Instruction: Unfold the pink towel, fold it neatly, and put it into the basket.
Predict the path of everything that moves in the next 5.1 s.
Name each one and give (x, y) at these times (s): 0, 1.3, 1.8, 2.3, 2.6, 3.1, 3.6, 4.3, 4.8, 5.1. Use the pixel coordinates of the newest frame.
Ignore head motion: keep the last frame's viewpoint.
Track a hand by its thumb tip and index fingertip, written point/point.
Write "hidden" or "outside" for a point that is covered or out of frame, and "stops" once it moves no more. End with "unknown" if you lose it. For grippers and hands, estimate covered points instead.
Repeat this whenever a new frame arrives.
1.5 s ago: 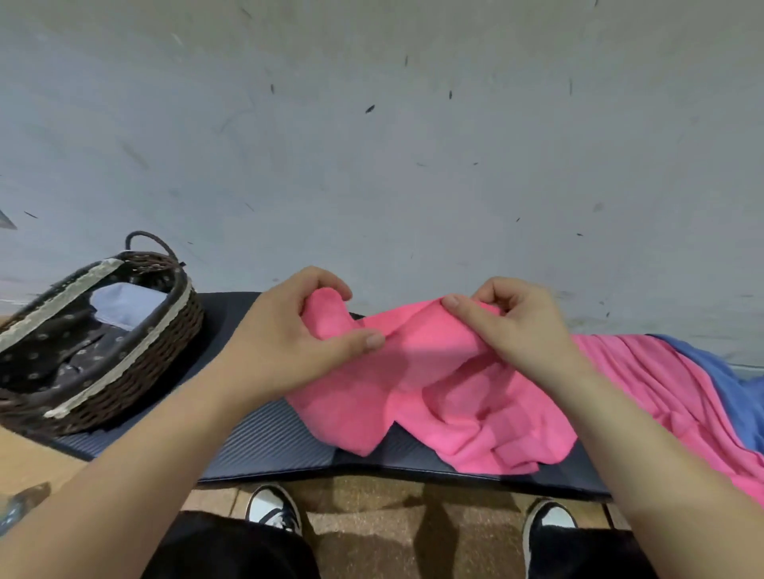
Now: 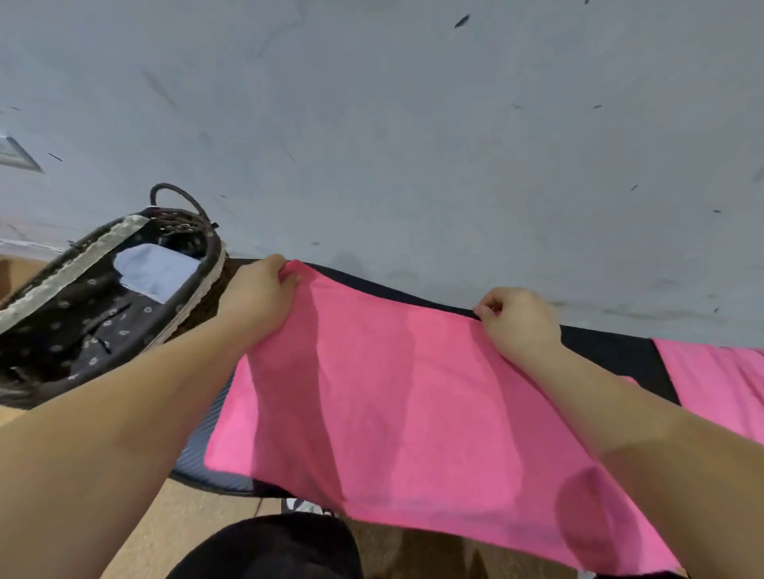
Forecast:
pink towel: (412, 412) (425, 403) (414, 349) (526, 434) (458, 357) (459, 381) (467, 408) (436, 397) (456, 400) (470, 403)
left hand: (291, 272)/(280, 287) (360, 344)/(346, 302) (610, 364)/(595, 368) (666, 325)/(661, 317) (623, 388)/(605, 341) (623, 400)/(608, 348) (616, 457)/(593, 388) (618, 505)/(599, 436) (633, 520)/(638, 474) outside/(683, 534)
right hand: (480, 309)/(478, 315) (512, 381)/(511, 364) (647, 439)/(657, 455) (706, 428)/(709, 426) (672, 450)/(685, 453) (695, 488)/(702, 497) (658, 425)/(684, 459) (651, 353)/(654, 363) (642, 339)/(651, 345) (654, 340)/(660, 326)

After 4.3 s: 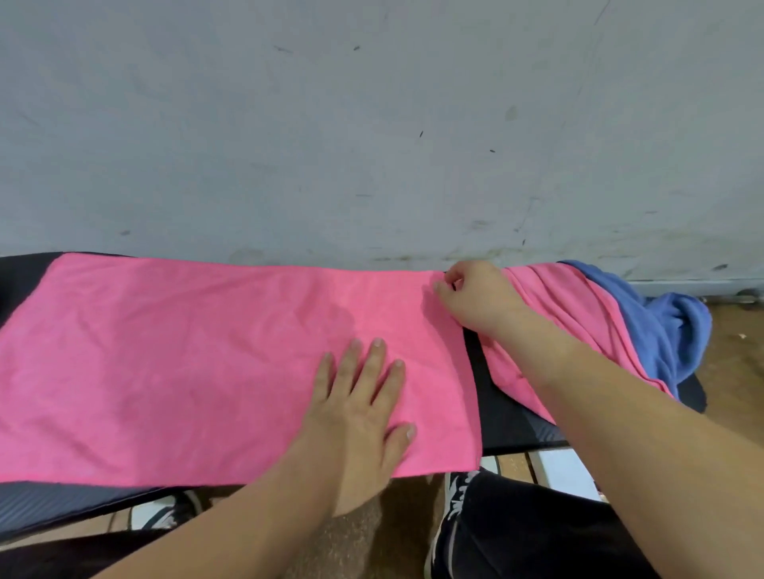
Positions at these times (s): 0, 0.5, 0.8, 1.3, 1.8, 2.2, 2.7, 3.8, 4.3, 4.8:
pink towel: (233, 370) (254, 368) (264, 367) (275, 369) (265, 377) (224, 384) (153, 400) (195, 403) (208, 404) (185, 402)
left hand: (406, 425)/(397, 368) (419, 435)/(429, 393) (492, 472)/(458, 434) (496, 414)/(479, 448) (469, 416)/(446, 445) (181, 387)/(144, 433) (22, 423)/outside (71, 432)/(39, 442) (62, 430)/(19, 443) (13, 421)/outside
right hand: (440, 283)/(446, 291) (435, 273)/(443, 277) (445, 271)/(453, 258) (458, 261)/(456, 264) (472, 230)/(476, 246) (286, 226)/(293, 231) (122, 233)/(126, 247) (223, 323)/(241, 317) (179, 276)/(186, 278) (158, 252)/(164, 253)

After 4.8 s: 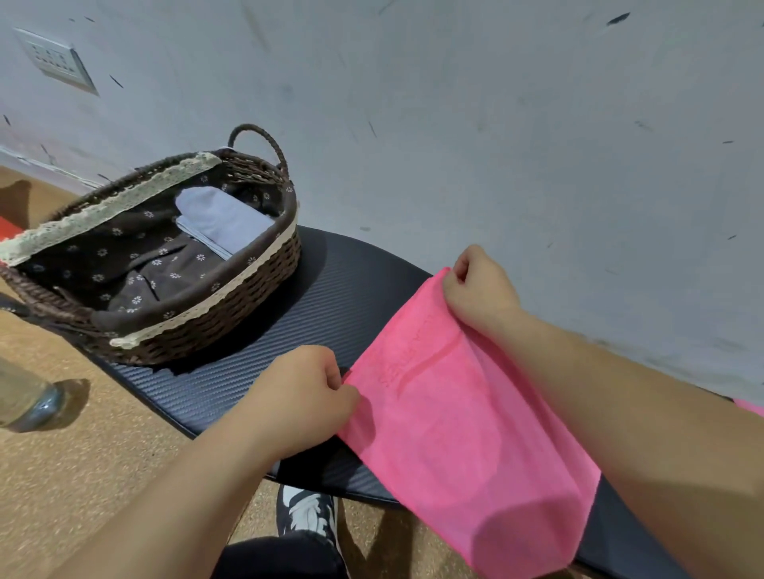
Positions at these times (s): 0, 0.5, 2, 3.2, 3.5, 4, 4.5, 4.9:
pink towel: (468, 430) (468, 432) (602, 470) (585, 453) (587, 456) (599, 453) (626, 493) (616, 491)
left hand: (347, 387)/(332, 395) (360, 395)/(339, 380) (511, 312)/(504, 316) (446, 505)/(442, 490) (428, 538)/(463, 498) (481, 462)/(482, 473) (479, 454)/(466, 469) (500, 402)/(477, 427)
right hand: (453, 271)/(458, 275) (439, 283)/(444, 292) (738, 385)/(723, 395) (563, 541)/(545, 452) outside/(574, 484) outside/(634, 515) outside outside/(749, 516)

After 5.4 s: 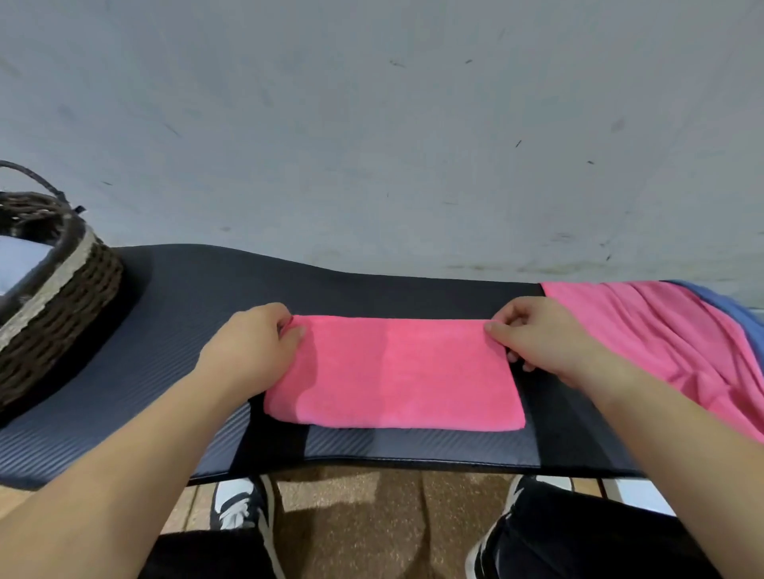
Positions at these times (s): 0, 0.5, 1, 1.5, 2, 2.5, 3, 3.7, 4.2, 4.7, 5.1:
pink towel: (396, 372) (395, 373) (377, 363) (408, 370) (461, 377) (443, 368) (427, 362) (454, 364) (459, 370) (403, 386) (58, 414)
left hand: (294, 322)/(279, 343) (315, 345)/(299, 300) (302, 309)/(288, 324) (369, 297)/(357, 304) (482, 348)/(470, 335) (403, 350)/(370, 345) (391, 344)/(382, 327) (456, 375)/(450, 331) (459, 384)/(420, 372) (393, 396)/(378, 358) (127, 370)/(155, 331)
right hand: (490, 326)/(495, 332) (455, 340)/(463, 304) (421, 401)/(422, 334) (441, 348)/(447, 321) (489, 336)/(492, 358) (436, 374)/(443, 302) (444, 388)/(443, 321) (474, 360)/(457, 359) (460, 339)/(457, 333) (428, 357)/(428, 344) (233, 356)/(260, 370)

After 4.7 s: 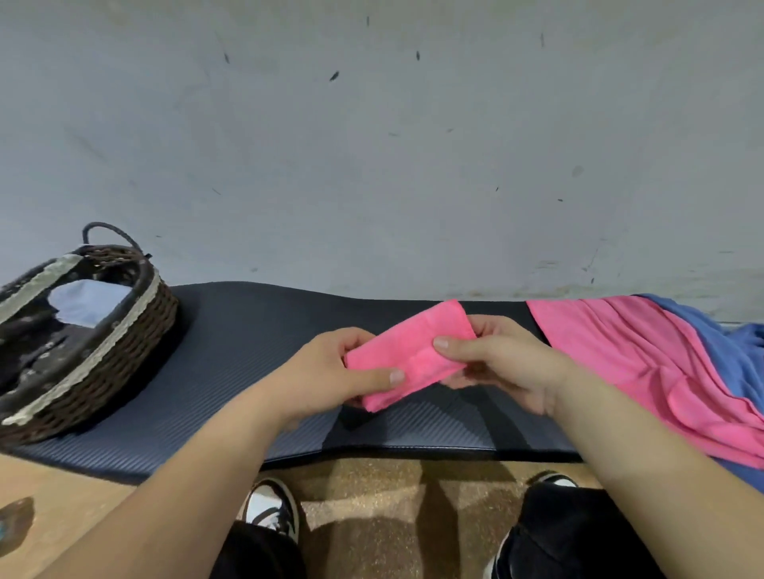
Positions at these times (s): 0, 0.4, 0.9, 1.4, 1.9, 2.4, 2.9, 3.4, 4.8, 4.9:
pink towel: (409, 355) (275, 339) outside (78, 343) (51, 328) (56, 333) stops
pink towel: (639, 364) (639, 364) (639, 364) (639, 364) (639, 364) (639, 364) (639, 364) (653, 373) (570, 381) (540, 373)
left hand: (404, 378)/(392, 354) (221, 356)/(234, 332) outside (35, 329)/(45, 300) (87, 338)/(91, 334) (289, 315)/(298, 294) (545, 366)/(550, 343) (585, 394)/(593, 373) (511, 332)/(482, 315) (469, 342)/(442, 323)
right hand: (429, 351)/(430, 346) (291, 345)/(305, 362) (49, 300)/(63, 301) (87, 306)/(85, 306) (113, 304)/(110, 306) (349, 301)/(349, 317) (615, 323)/(617, 332) (704, 364)/(717, 359) (617, 281)/(634, 302) (609, 273)/(618, 293)

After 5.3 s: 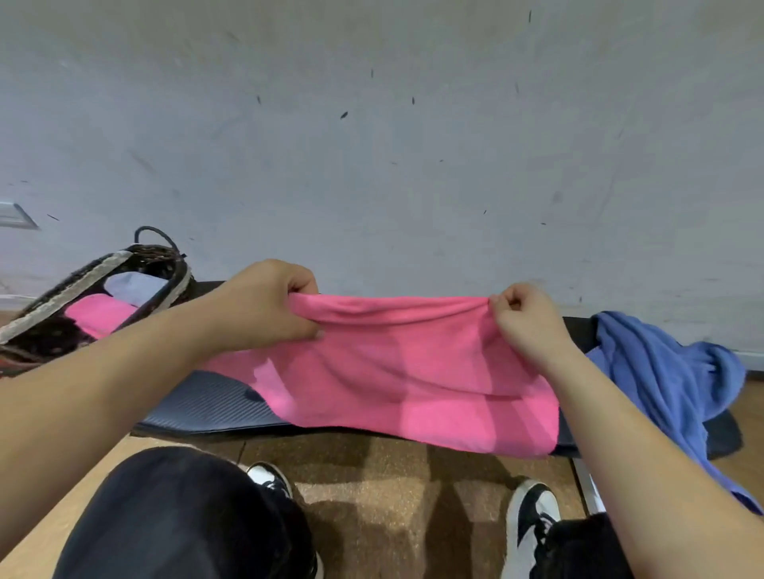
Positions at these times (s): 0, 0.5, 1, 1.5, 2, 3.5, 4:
pink towel: (406, 370) (423, 399) (397, 372) (397, 374) (401, 362) (359, 357) (364, 360)
left hand: (317, 332)/(302, 318) (346, 344)/(309, 349) (307, 313)/(305, 311) (300, 314)/(307, 301) (271, 356)/(266, 344) (303, 329)/(287, 303) (413, 353)/(402, 318)
right hand: (494, 298)/(498, 313) (545, 344)/(556, 359) (474, 305)/(476, 311) (440, 318)/(444, 313) (353, 371)/(374, 332) (356, 354)/(372, 321) (452, 390)/(469, 354)

